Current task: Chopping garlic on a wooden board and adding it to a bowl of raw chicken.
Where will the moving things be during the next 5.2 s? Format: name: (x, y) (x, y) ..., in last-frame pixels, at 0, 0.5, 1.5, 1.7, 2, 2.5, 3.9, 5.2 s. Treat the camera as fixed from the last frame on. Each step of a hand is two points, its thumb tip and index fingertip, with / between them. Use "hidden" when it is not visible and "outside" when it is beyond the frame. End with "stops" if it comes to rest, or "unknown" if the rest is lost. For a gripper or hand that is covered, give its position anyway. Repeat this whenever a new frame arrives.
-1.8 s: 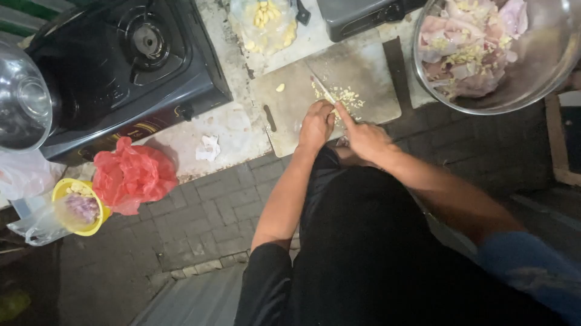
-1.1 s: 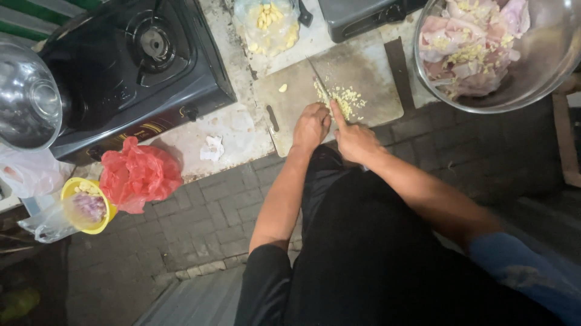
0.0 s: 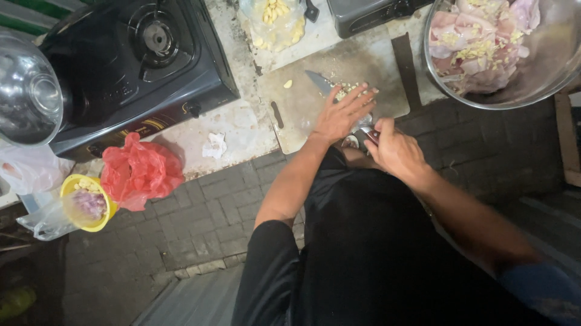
large kitchen knife: (358, 121) (402, 132) (365, 109) (354, 104) (347, 123) (372, 125) (548, 145) (380, 114)
pile of minced garlic: (349, 93) (354, 104) (352, 96) (348, 96) (341, 96) (354, 81) (487, 47) (487, 47)
left hand: (365, 112)/(376, 104) (351, 93)/(351, 75) (365, 87)/(339, 69) (366, 89)/(339, 68) (348, 87)/(333, 66) (379, 69)/(371, 50) outside (345, 93)/(325, 76)
right hand: (367, 145)/(381, 129) (430, 174)/(438, 144) (376, 135)/(375, 123) (364, 135)/(365, 121) (349, 136)/(351, 122) (370, 141)/(376, 124) (527, 189)/(548, 168) (394, 135)/(390, 124)

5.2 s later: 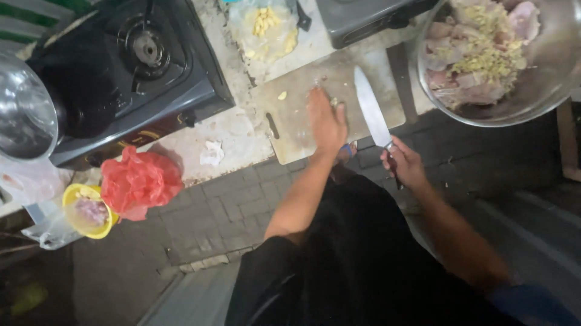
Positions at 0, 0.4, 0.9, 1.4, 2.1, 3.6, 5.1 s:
large kitchen knife: (378, 125) (344, 150) (497, 170) outside (357, 132) (343, 128) (385, 127)
single peeled garlic clove: (282, 95) (282, 95) (282, 95) (282, 95) (288, 101) hidden (332, 94)
left hand: (341, 105)/(321, 89) (333, 98)/(317, 83) outside/(506, 12) (529, 73)/(536, 74) (285, 105)/(284, 102) (350, 78)/(345, 56) (280, 62)/(288, 54)
right hand: (392, 147)/(388, 135) (355, 162)/(352, 152) (499, 226)/(502, 207) outside (375, 163)/(373, 145) (371, 151)/(355, 141) (396, 163)/(396, 146)

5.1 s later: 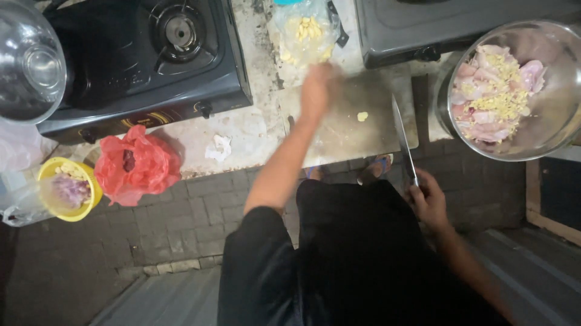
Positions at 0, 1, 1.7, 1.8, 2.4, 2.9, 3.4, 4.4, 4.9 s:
large kitchen knife: (406, 152) (397, 148) (394, 147) (390, 145) (393, 154) (393, 149) (363, 142) (357, 150) (358, 146)
handful of peeled garlic cloves: (308, 28) hidden (335, 96) (344, 114) (351, 110) (357, 109) (362, 104) stops
left hand: (327, 75)/(333, 69) (305, 33)/(309, 25) (340, 100)/(343, 84) (346, 119)/(350, 107) (341, 124)/(344, 104) (359, 114)/(358, 108) (323, 142)/(322, 137) (364, 106)/(361, 87) (373, 96)/(371, 73)
right hand: (412, 186)/(413, 170) (405, 188)/(408, 171) (402, 181)/(404, 165) (400, 180)/(401, 165) (400, 187)/(403, 171) (397, 184)/(402, 164) (373, 172)/(368, 157) (368, 179)/(362, 163) (373, 171)/(361, 159)

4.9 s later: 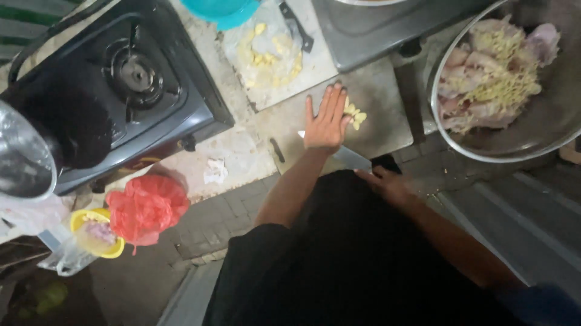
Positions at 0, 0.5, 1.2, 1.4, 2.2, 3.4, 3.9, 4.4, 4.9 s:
large kitchen knife: (350, 158) (350, 157) (349, 174) (365, 169) (400, 168) (358, 175) (360, 168) (358, 165) (366, 175)
peeled garlic clove: hidden hidden (324, 147) (323, 143) (306, 130) stops
left hand: (352, 118)/(345, 92) (346, 115)/(338, 91) (330, 164)/(316, 154) (327, 159)/(317, 152) (354, 114)/(352, 111) (323, 150)/(318, 139) (378, 130)/(382, 106) (379, 129)/(380, 106) (341, 173)/(332, 161)
right hand: (370, 182)/(355, 173) (368, 180)/(357, 173) (367, 194)/(358, 179) (375, 194)/(372, 176) (406, 200)/(407, 180) (369, 202)/(360, 188) (370, 193)/(360, 182) (367, 189)/(360, 177) (377, 196)/(372, 175)

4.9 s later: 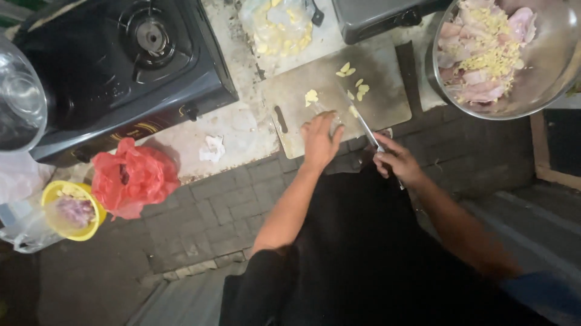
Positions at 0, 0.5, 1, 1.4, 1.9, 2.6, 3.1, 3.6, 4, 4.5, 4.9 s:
large kitchen knife: (369, 133) (344, 141) (380, 141) (390, 133) (407, 125) (367, 132) (389, 124) (371, 129) (370, 121) (368, 121) (372, 126)
single peeled garlic clove: (363, 89) (363, 89) (363, 89) (363, 89) (363, 89) (363, 89) (379, 85) stops
handful of peeled garlic cloves: (352, 81) (352, 81) (352, 81) (352, 81) (352, 81) (352, 81) (371, 79) stops
left hand: (345, 127)/(337, 114) (325, 111)/(323, 109) (315, 102)/(309, 96) (318, 95)/(314, 94) (345, 69)/(343, 65) (328, 79)/(325, 78) (351, 114)/(351, 109) (362, 79)/(356, 65) (392, 76)/(393, 55) (391, 76)/(390, 54) (341, 111)/(336, 105)
right hand: (379, 154)/(374, 134) (357, 162)/(350, 140) (390, 168)/(390, 144) (397, 162)/(400, 137) (414, 156)/(413, 132) (381, 157)/(375, 139) (394, 146)/(392, 126) (378, 155)/(369, 139) (380, 148)/(369, 128) (375, 145)/(370, 137) (380, 149)/(375, 126)

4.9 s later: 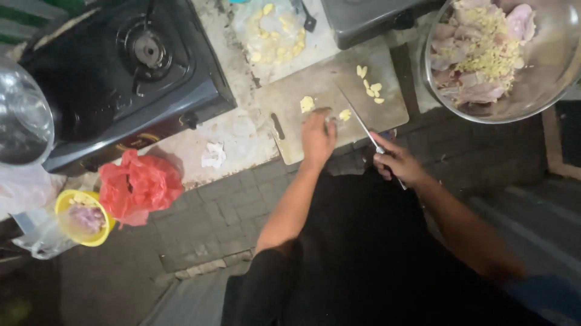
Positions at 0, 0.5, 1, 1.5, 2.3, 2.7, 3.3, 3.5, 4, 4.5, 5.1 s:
large kitchen knife: (368, 133) (368, 140) (355, 144) (350, 146) (347, 150) (349, 152) (348, 152) (349, 154) (350, 157) (344, 142) (320, 131)
peeled garlic clove: (307, 104) (307, 104) (307, 105) (308, 106) (310, 114) (310, 114) (310, 115) (310, 115) (313, 122) (319, 132) (314, 134)
left hand: (335, 120)/(331, 114) (337, 120)/(332, 115) (316, 113)/(299, 97) (312, 111)/(306, 103) (315, 120)/(307, 112) (318, 120)/(308, 113) (314, 122)/(308, 117) (313, 122)/(308, 115) (316, 126)/(311, 122) (322, 139)/(318, 135) (305, 143)/(301, 135)
right hand: (376, 156)/(371, 133) (372, 168)/(372, 142) (367, 172)/(363, 147) (361, 171)/(353, 148) (361, 176)/(352, 154) (363, 179)/(353, 156) (363, 177)/(354, 156) (363, 178)/(354, 156) (366, 181)/(357, 160) (364, 164)/(353, 147) (341, 154)/(328, 135)

